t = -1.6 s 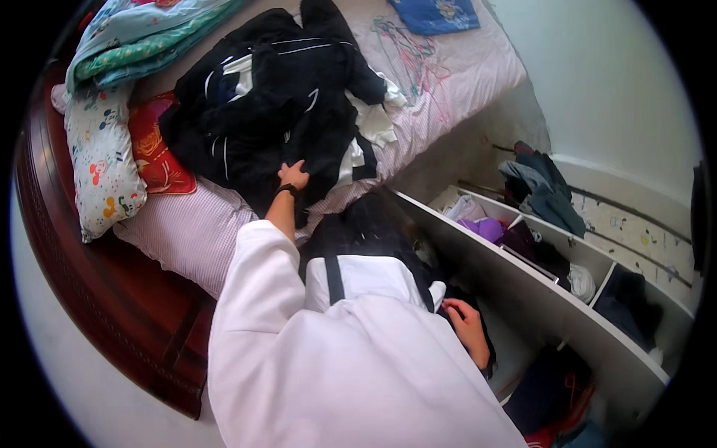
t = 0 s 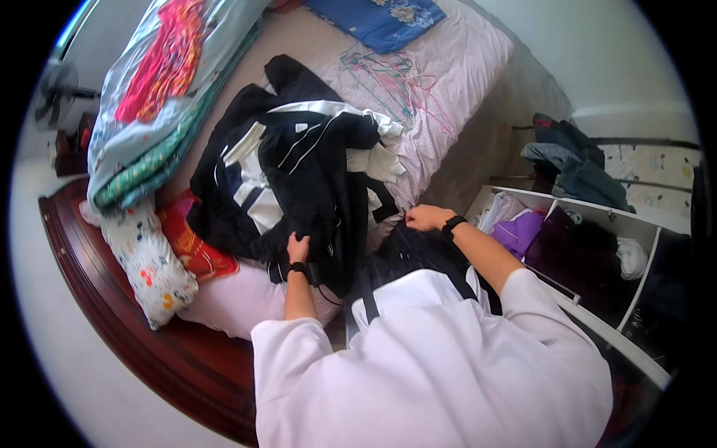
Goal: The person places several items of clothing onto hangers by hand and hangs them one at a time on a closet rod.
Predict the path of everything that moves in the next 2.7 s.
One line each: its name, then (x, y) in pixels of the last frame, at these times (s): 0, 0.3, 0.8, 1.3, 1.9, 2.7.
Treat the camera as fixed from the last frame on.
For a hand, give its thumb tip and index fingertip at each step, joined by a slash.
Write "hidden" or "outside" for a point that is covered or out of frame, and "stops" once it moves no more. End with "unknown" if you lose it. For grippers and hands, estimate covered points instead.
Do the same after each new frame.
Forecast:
black jacket with white piping: (318, 193) (317, 189) (322, 213) (327, 219) (334, 217) (322, 243)
white clothes hanger: (397, 90) (397, 90) (384, 92) (387, 96) (453, 98) (325, 184)
left hand: (309, 238)/(296, 234) (335, 237)/(325, 235) (366, 286)/(362, 285) (366, 290)/(360, 286) (322, 264)/(303, 268) (323, 285)/(325, 281)
right hand: (411, 227)/(411, 224) (406, 179)/(405, 179) (390, 132)/(398, 128) (411, 113)/(407, 113) (424, 121)/(418, 101) (361, 183)/(369, 186)

